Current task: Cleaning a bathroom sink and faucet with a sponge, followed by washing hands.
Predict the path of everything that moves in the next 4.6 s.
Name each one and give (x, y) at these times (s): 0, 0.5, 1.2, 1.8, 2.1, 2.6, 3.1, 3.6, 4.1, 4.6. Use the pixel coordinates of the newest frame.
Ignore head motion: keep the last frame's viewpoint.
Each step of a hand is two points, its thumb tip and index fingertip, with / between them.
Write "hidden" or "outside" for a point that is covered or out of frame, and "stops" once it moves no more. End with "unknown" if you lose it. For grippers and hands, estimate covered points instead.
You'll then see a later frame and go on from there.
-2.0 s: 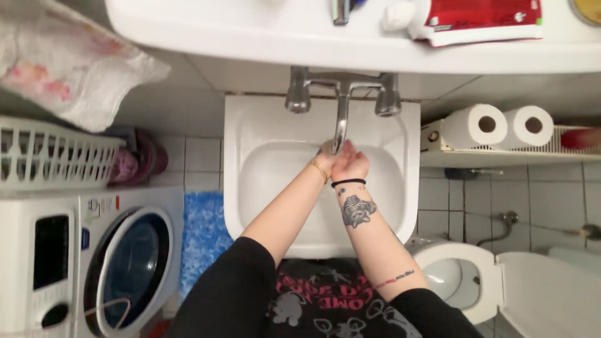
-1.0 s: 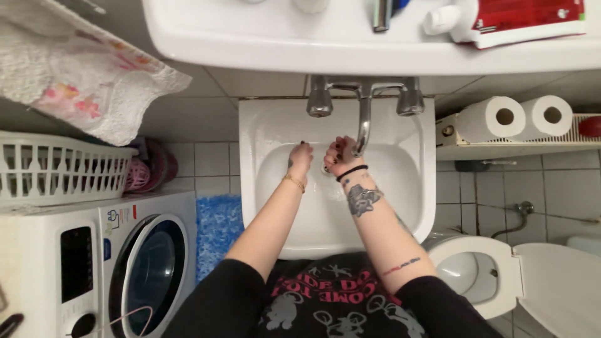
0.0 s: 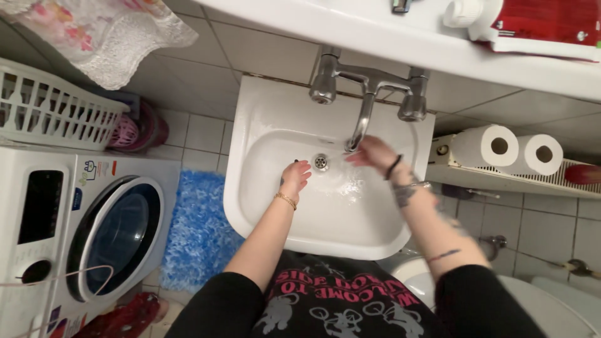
left hand: (299, 161)/(305, 160) (307, 157)/(313, 156) (344, 142)/(346, 143) (291, 175)/(294, 174) (282, 188)/(285, 187) (273, 196)/(277, 195) (277, 201)/(278, 203) (274, 204)/(276, 206) (292, 187)/(294, 188) (344, 133)/(344, 134)
right hand: (358, 138)/(352, 139) (324, 137)/(321, 151) (380, 150)/(376, 145) (346, 165)/(350, 168) (370, 216)/(374, 195) (280, 227)/(279, 214) (362, 218)/(360, 200) (310, 223)/(313, 207) (324, 137)/(318, 148) (343, 144)/(338, 142)

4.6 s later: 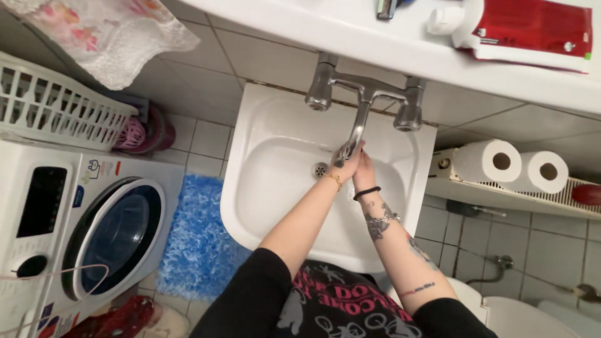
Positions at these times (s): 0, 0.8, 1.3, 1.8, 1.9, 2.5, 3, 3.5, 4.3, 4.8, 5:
left hand: (354, 146)/(354, 147) (290, 204)/(293, 207) (289, 208)/(295, 211) (287, 214)/(288, 210) (284, 217)/(282, 212) (263, 189)/(269, 186) (260, 181)/(266, 180) (272, 199)/(277, 197) (263, 203)/(267, 201) (272, 199)/(277, 197) (305, 183)/(309, 184)
right hand: (353, 156)/(349, 154) (339, 148)/(322, 152) (336, 145)/(316, 149) (308, 148)/(292, 152) (291, 160)/(276, 164) (323, 141)/(309, 144) (311, 193)/(309, 189) (324, 145)/(315, 151) (258, 143)/(251, 122) (284, 185)/(276, 176) (318, 164)/(314, 165)

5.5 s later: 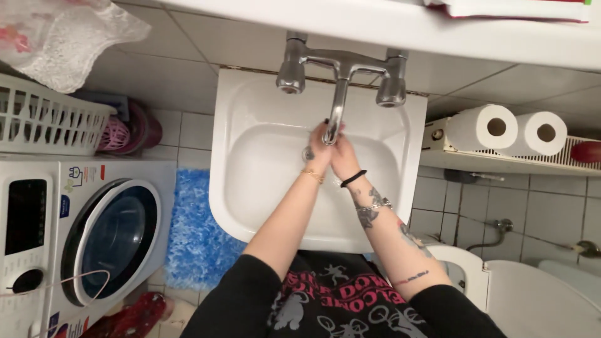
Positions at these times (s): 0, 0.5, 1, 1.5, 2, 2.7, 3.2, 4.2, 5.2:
left hand: (319, 129)/(329, 130) (319, 122)/(325, 128) (277, 102)/(295, 95) (312, 103)/(316, 102) (317, 129)/(333, 131) (291, 122)/(309, 122) (270, 89)/(290, 85) (308, 123)/(316, 124) (324, 132)/(327, 135)
right hand: (329, 143)/(324, 134) (338, 130)/(331, 137) (336, 115)/(320, 126) (334, 133)/(325, 137) (339, 67)/(335, 39) (291, 93)/(285, 51) (279, 97)/(265, 67) (388, 109)/(401, 83) (329, 120)/(323, 134)

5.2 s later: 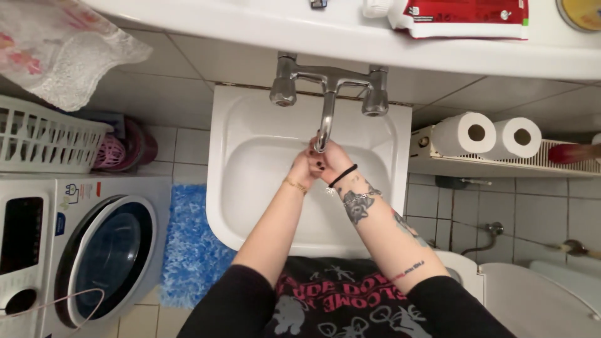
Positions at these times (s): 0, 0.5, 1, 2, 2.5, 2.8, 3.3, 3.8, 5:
left hand: (316, 141)/(319, 144) (313, 122)/(316, 132) (331, 132)/(337, 131) (269, 119)/(281, 113) (325, 134)/(331, 138) (338, 144)/(329, 144) (305, 93)/(318, 90) (264, 122)/(272, 122) (276, 89)/(284, 80)
right hand: (319, 130)/(314, 144) (315, 134)/(318, 143) (335, 128)/(339, 142) (349, 149)/(333, 150) (325, 127)/(328, 141) (369, 124)/(363, 138) (403, 96)/(386, 101) (310, 132)/(301, 143) (396, 107)/(388, 125)

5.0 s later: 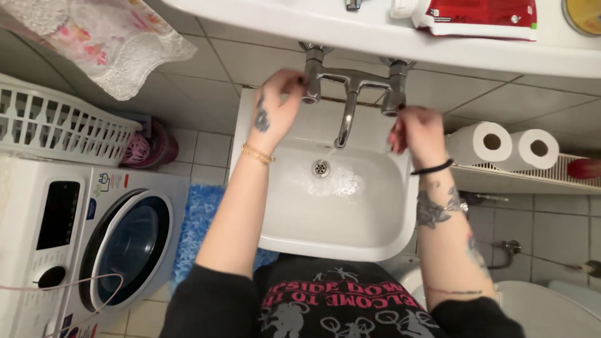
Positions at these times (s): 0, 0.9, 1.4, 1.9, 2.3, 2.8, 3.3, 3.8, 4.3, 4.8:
left hand: (297, 85)/(304, 78) (317, 168)/(319, 170) (317, 168)/(321, 168) (314, 170)/(319, 170) (294, 183)/(299, 183) (259, 197)/(265, 196) (259, 187)/(266, 187) (335, 156)/(336, 156) (341, 145)/(337, 142) (333, 148)/(335, 150)
right hand: (405, 108)/(397, 124) (334, 137)/(318, 135) (334, 137)/(318, 141) (333, 132)/(316, 131) (332, 154)/(333, 140) (265, 135)/(263, 115) (264, 177)/(256, 163) (319, 143)/(320, 152) (341, 152)/(336, 158) (335, 148)/(333, 156)

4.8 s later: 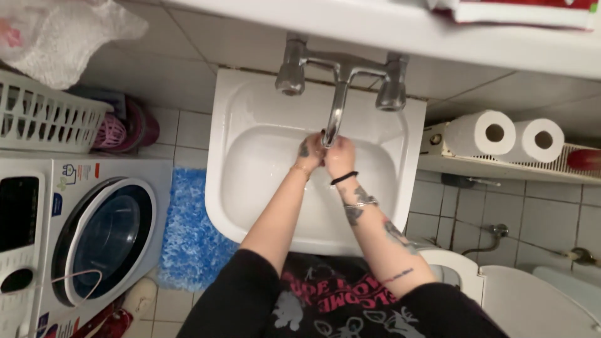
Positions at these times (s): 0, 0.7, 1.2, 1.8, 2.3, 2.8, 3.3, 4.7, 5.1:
left hand: (325, 137)/(327, 139) (256, 124)/(254, 112) (236, 131)/(227, 111) (252, 239)/(246, 219) (315, 238)/(315, 220) (305, 185)/(298, 175) (318, 128)/(326, 133) (319, 131)/(312, 129) (278, 156)/(283, 160)
right hand: (327, 138)/(324, 147) (383, 135)/(381, 123) (402, 152)/(403, 132) (377, 238)/(378, 220) (324, 241)/(326, 225) (322, 183)/(319, 184) (335, 125)/(331, 134) (307, 139)/(309, 138) (318, 132)/(305, 134)

